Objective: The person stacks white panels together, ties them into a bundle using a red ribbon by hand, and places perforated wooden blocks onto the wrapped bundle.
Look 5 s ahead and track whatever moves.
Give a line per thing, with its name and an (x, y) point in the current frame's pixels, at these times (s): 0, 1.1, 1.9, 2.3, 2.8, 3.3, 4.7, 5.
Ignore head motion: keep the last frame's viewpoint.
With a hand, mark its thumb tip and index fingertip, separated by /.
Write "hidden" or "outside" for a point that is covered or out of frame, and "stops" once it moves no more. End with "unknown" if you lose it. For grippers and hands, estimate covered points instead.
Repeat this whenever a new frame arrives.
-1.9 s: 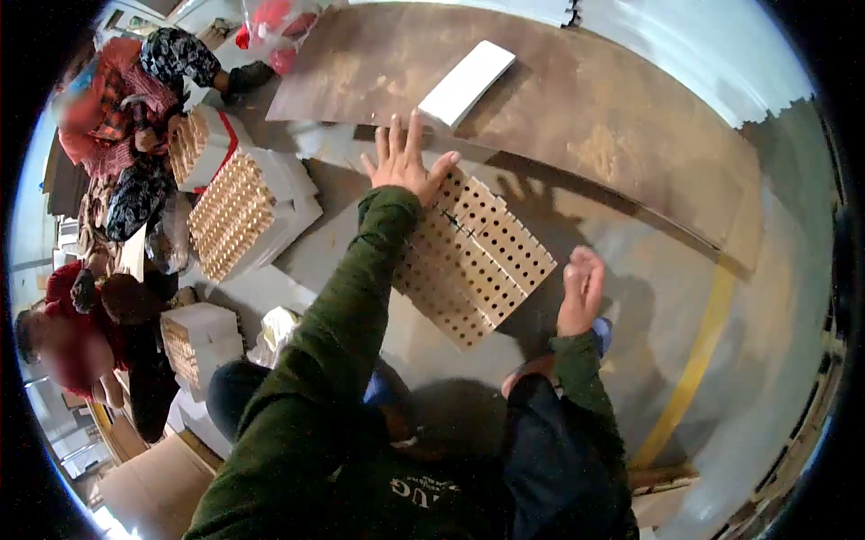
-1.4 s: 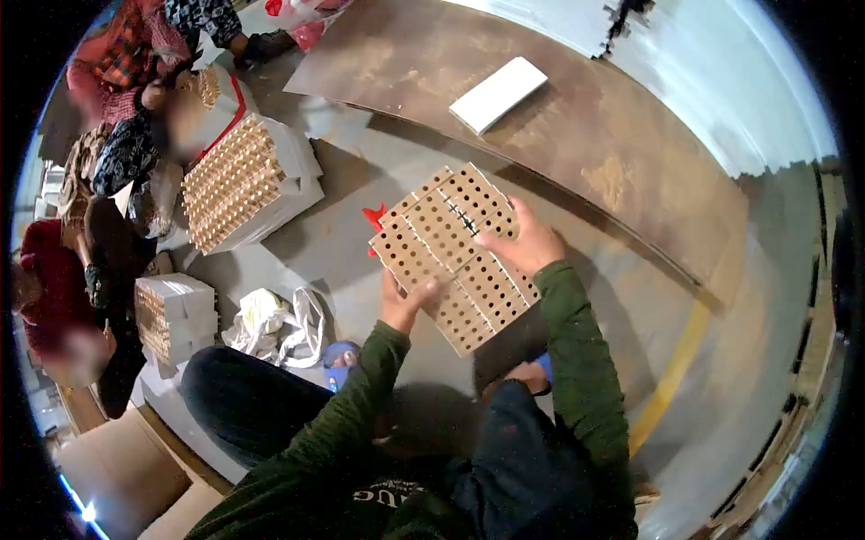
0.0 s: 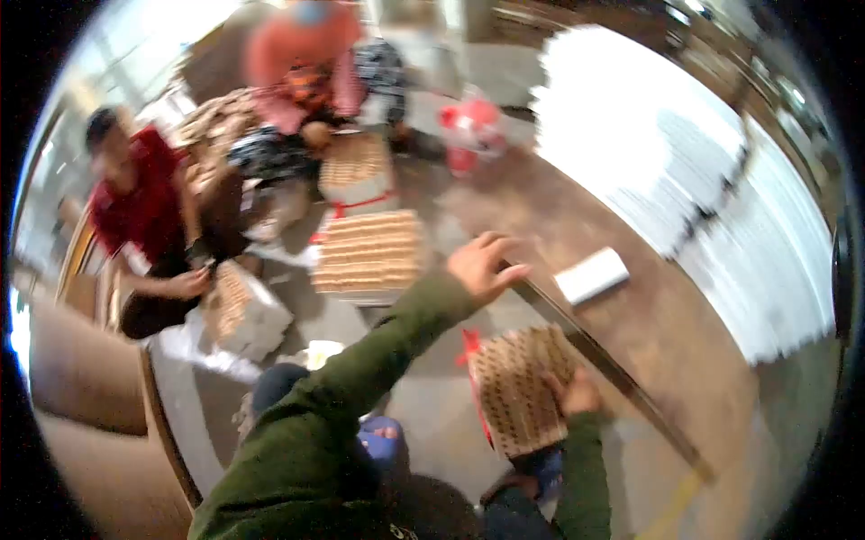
small stack of white panels: (591, 275) (591, 275) (604, 244) (578, 263) (636, 303) (608, 270) (717, 342) (641, 284)
small stack of white panels: hidden hidden hidden hidden (650, 408) (685, 461) (722, 467) (674, 377)
left hand: (521, 270)/(511, 246) (616, 279)/(606, 246) (598, 238)/(610, 225) (582, 254)/(593, 246) (621, 326)/(605, 293) (599, 307)/(591, 291) (674, 370)/(693, 351) (617, 298)/(636, 279)
right hand: (546, 377)/(574, 362) (601, 424)/(611, 414) (592, 442)/(597, 434) (606, 437)/(608, 429) (670, 406)/(662, 384) (700, 454)/(699, 436) (717, 472)/(725, 468) (680, 400)/(686, 399)

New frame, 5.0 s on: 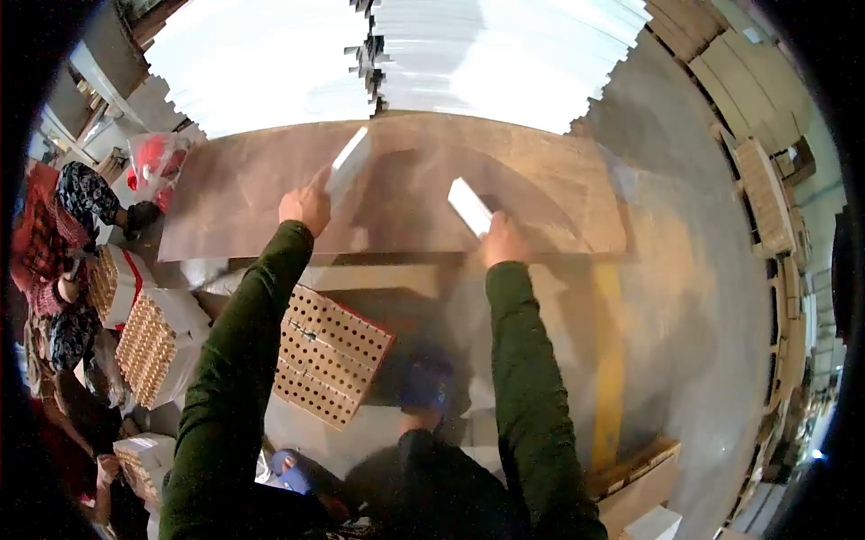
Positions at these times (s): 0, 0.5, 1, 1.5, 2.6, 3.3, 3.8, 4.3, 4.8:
bundle of perforated panels tied with red ribbon: (331, 356) (331, 356) (331, 356) (321, 345) (315, 357) (324, 333) (339, 334) (341, 329) (326, 342)
small stack of white panels: (347, 162) (349, 192) (279, 354) (255, 426) (192, 444) (286, 526) (234, 457) (238, 469) (237, 472)
left hand: (319, 200)/(323, 166) (325, 219)/(330, 202) (264, 402)/(272, 374) (290, 451)/(284, 430) (227, 478)/(215, 444) outside/(289, 516) (247, 485)/(245, 459) (249, 494)/(247, 465) (248, 494)/(245, 468)
right hand: (490, 228)/(499, 219) (470, 233)/(484, 218) (382, 372)/(387, 360) (387, 360)/(391, 351) (418, 364)/(414, 365) (423, 325)/(411, 320) (401, 345)/(401, 344) (391, 343)/(393, 344) (377, 381)/(382, 378)

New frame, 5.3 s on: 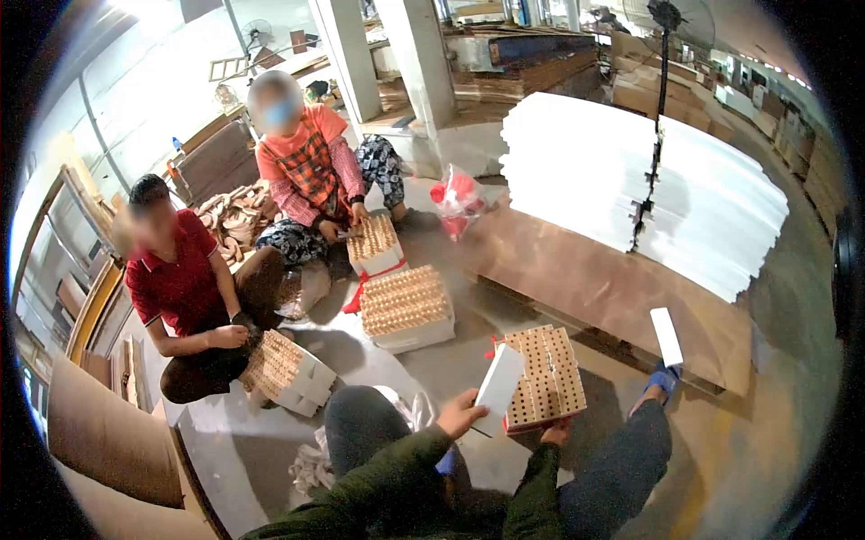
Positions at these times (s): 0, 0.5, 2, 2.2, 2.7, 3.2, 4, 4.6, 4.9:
small stack of white panels: (497, 389) (510, 383) (555, 417) (563, 427) (546, 420) stops
left hand: (486, 409)/(489, 394) (503, 396)/(497, 381) (515, 430)/(555, 401) (537, 417)/(567, 415) (548, 432)/(564, 432) (542, 425)/(565, 421) (537, 425)/(558, 421) (527, 429)/(554, 422) (529, 430)/(552, 425)
right hand: (572, 411)/(571, 413) (668, 360)/(670, 365) (552, 420)/(545, 414) (552, 420)/(544, 413) (536, 426)/(531, 418) (531, 426)/(524, 418) (542, 426)/(536, 412) (553, 422)/(546, 416) (556, 424)/(552, 418)

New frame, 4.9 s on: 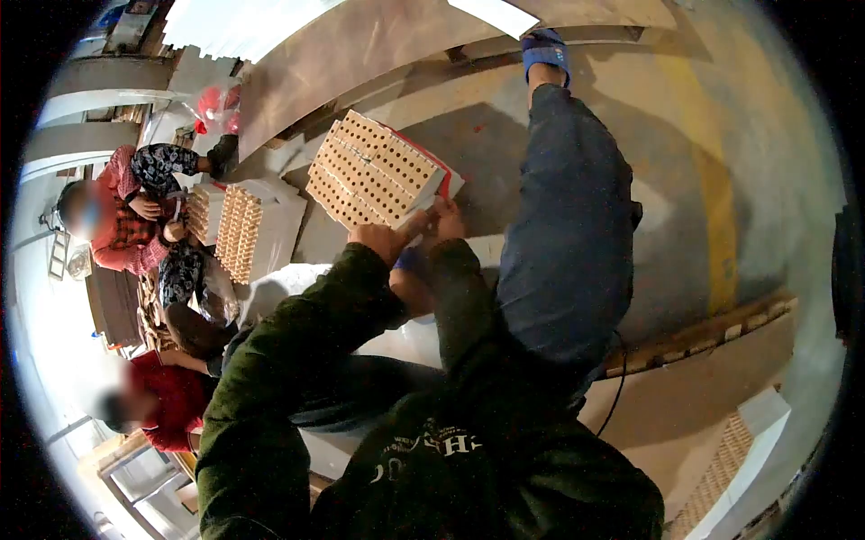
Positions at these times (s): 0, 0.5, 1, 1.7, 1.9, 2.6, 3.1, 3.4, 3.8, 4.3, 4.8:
bundle of perforated panels tied with red ribbon: (378, 173) (364, 163) (375, 168) (369, 166) (367, 165) (370, 167) (366, 171) (367, 172) (367, 171) (360, 168) (363, 176)
small stack of white panels: (416, 216) (417, 212) (417, 208) (431, 192) (430, 190) (436, 187) hidden hidden hidden hidden hidden
left hand: (397, 241)/(421, 213) (422, 213)/(411, 202) (396, 236)/(401, 216) (415, 220)/(409, 201) (414, 222)/(413, 205) (422, 218)/(425, 197) (447, 194)/(459, 170) (449, 194)/(461, 175) (447, 189)/(451, 166) (443, 199)/(456, 165) (435, 324)/(433, 300)
right hand: (445, 199)/(438, 193) (502, 85)/(504, 81) (445, 193)/(439, 185) (440, 195)/(432, 185) (443, 194)/(430, 185) (441, 197)/(443, 181) (441, 192)/(451, 180) (431, 189)/(443, 168) (441, 194)/(445, 178) (459, 147)/(482, 124) (509, 43)/(513, 45)

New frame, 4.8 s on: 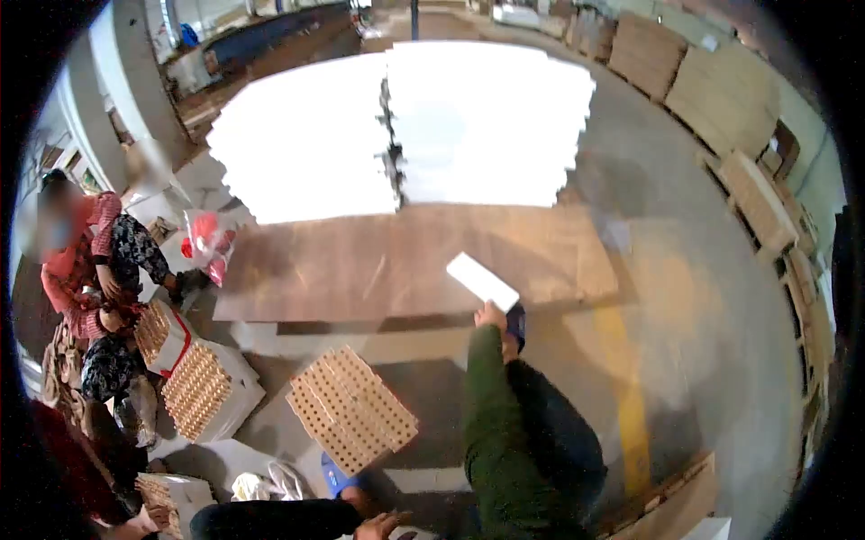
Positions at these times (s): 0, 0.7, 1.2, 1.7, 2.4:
small stack of white panels: (482, 281) (488, 304) (381, 475) (378, 454) (375, 455)
left hand: (404, 536)/(401, 518) (393, 534)/(384, 511) (377, 519)/(360, 482) (356, 502)/(368, 488) (358, 487)/(374, 473)
right hand: (479, 303)/(481, 304) (523, 294)/(527, 297) (413, 461)/(381, 448) (405, 438)/(387, 430) (399, 450)/(382, 442)

